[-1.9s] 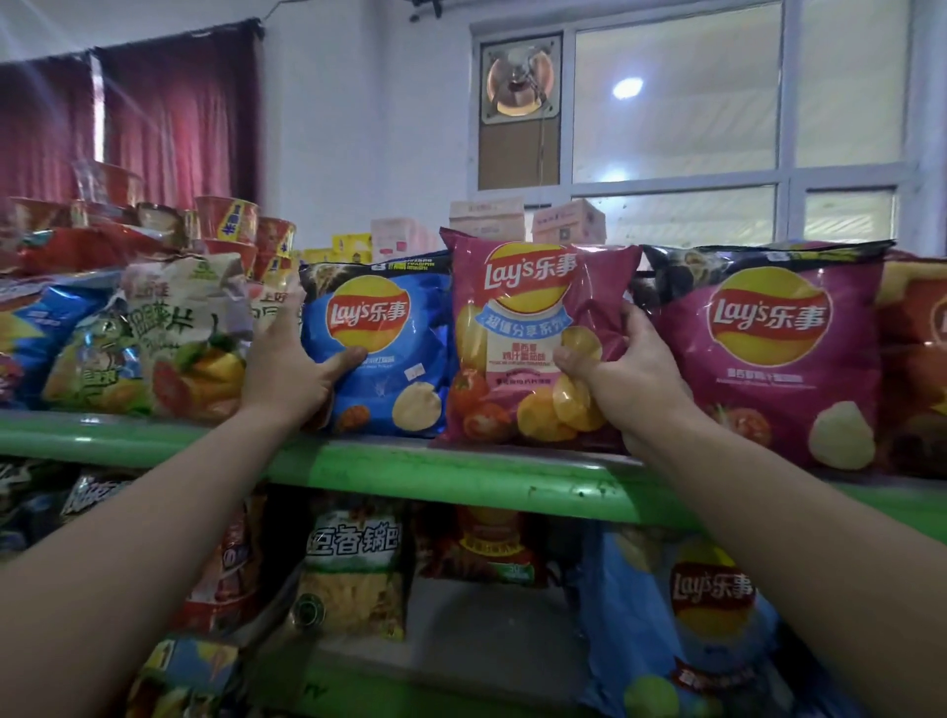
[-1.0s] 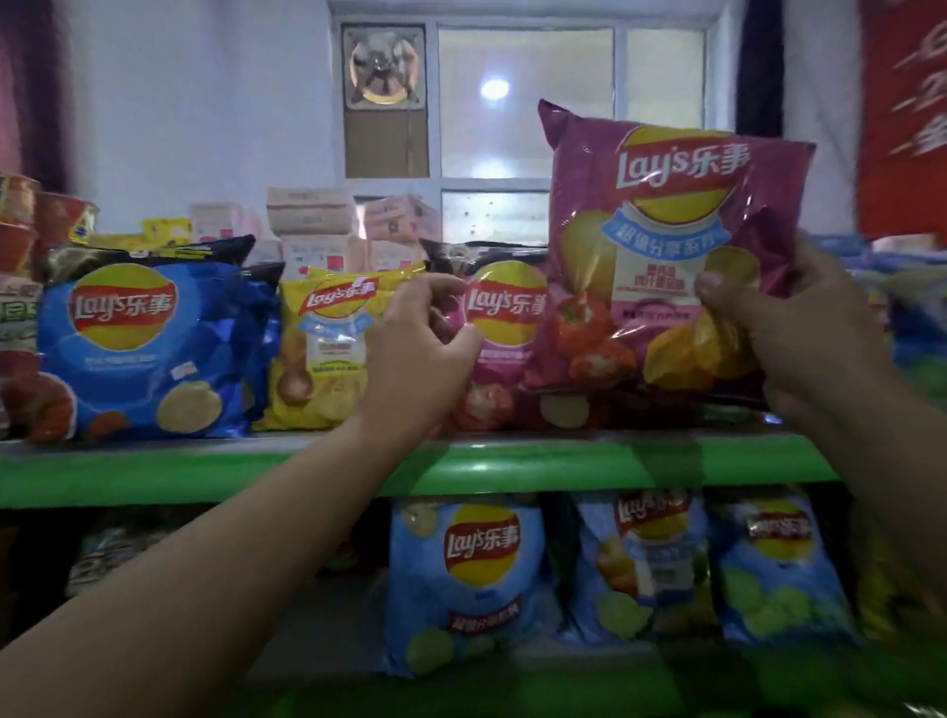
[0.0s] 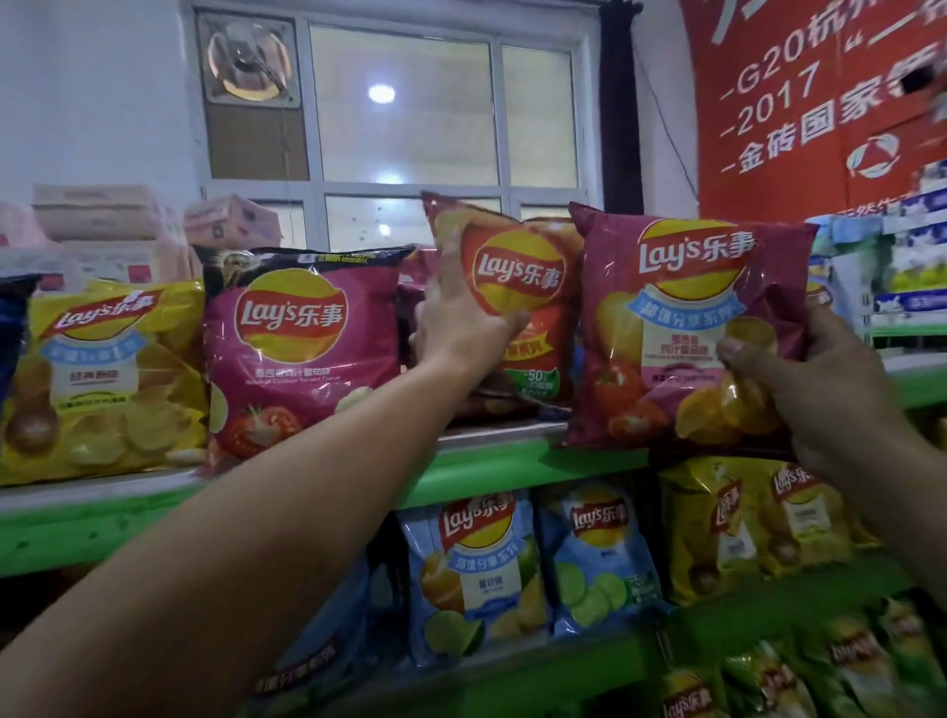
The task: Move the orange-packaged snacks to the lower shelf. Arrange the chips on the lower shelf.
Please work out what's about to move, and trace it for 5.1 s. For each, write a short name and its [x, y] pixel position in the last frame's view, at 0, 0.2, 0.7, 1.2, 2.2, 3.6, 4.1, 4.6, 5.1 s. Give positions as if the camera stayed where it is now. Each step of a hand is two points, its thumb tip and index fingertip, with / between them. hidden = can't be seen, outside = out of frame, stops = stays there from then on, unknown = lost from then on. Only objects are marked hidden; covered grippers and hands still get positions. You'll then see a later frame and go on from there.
pink Lay's tomato chip bag with blue ribbon: [688, 333] [691, 315] [600, 310] [480, 349] [483, 357] stops
orange-red Lay's chip bag: [513, 303] [506, 227] [401, 143] [274, 263] [214, 463] [3, 684] [15, 683] [159, 675] hidden
left hand: [532, 310]/[457, 218] [528, 240]/[439, 154] [361, 110]/[307, 117] [199, 240]/[138, 206] [114, 539]/outside [8, 680]/outside [26, 687]/outside outside outside
right hand: [720, 335]/[745, 290] [718, 324]/[749, 276] [618, 313]/[645, 273] [499, 341]/[526, 310] [198, 509]/[264, 426] [345, 624]/[330, 637] [453, 704]/outside outside outside

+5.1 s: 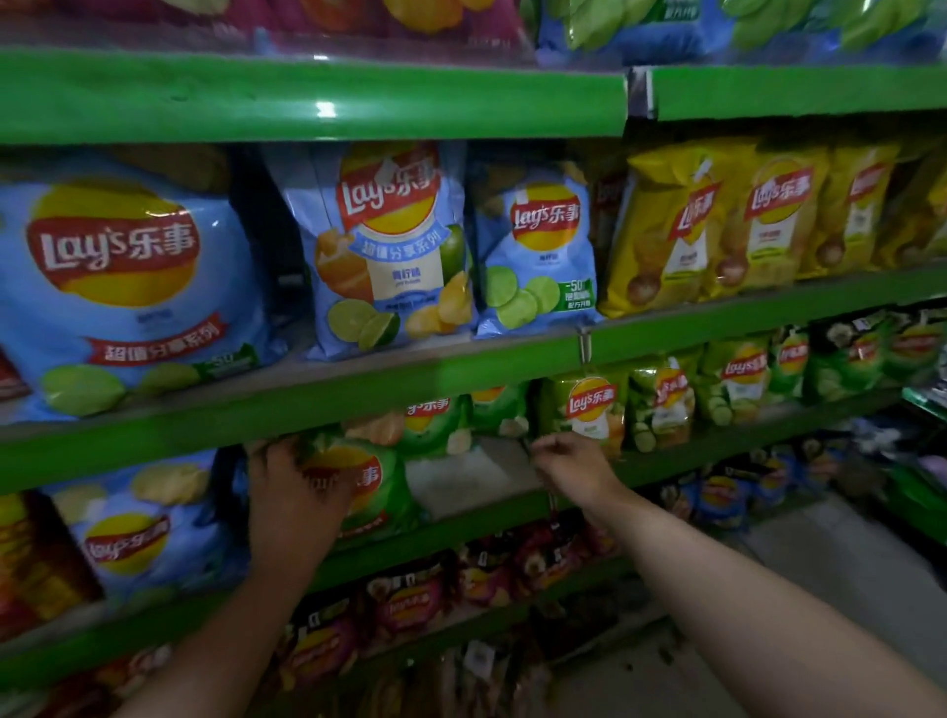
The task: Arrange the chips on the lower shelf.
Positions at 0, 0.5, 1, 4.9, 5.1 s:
left hand: [355, 479]/[304, 444] [363, 499]/[278, 468] [391, 478]/[274, 433] [625, 432]/[552, 394] [637, 434]/[570, 384]
right hand: [536, 452]/[525, 448] [482, 415]/[487, 400] [510, 455]/[507, 434] [830, 380]/[868, 359] [810, 378]/[828, 361]

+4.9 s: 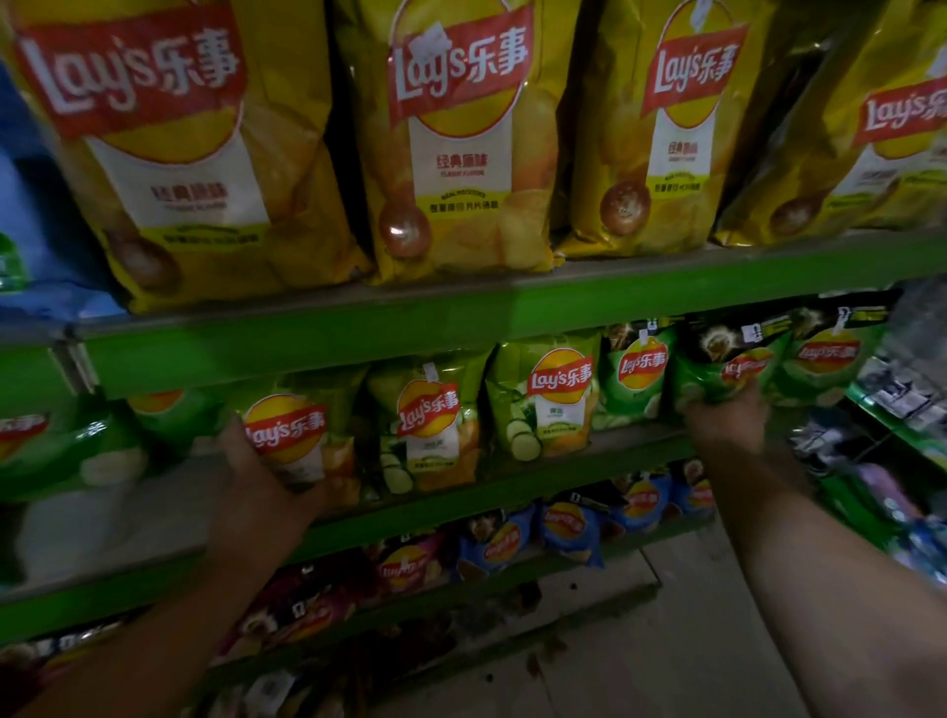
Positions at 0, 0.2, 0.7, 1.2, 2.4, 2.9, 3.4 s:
green Lay's chip bag with black top: [56, 447] [56, 447] [56, 447] [26, 457] [83, 492] [89, 494] [63, 493]
left hand: [350, 473]/[248, 410] [352, 482]/[249, 401] outside outside outside outside outside
right hand: [692, 403]/[750, 377] [646, 406]/[678, 381] [115, 513]/[124, 477] [8, 417]/[56, 424] [76, 456]/[137, 403] [65, 475]/[146, 420] [63, 492]/[167, 422]

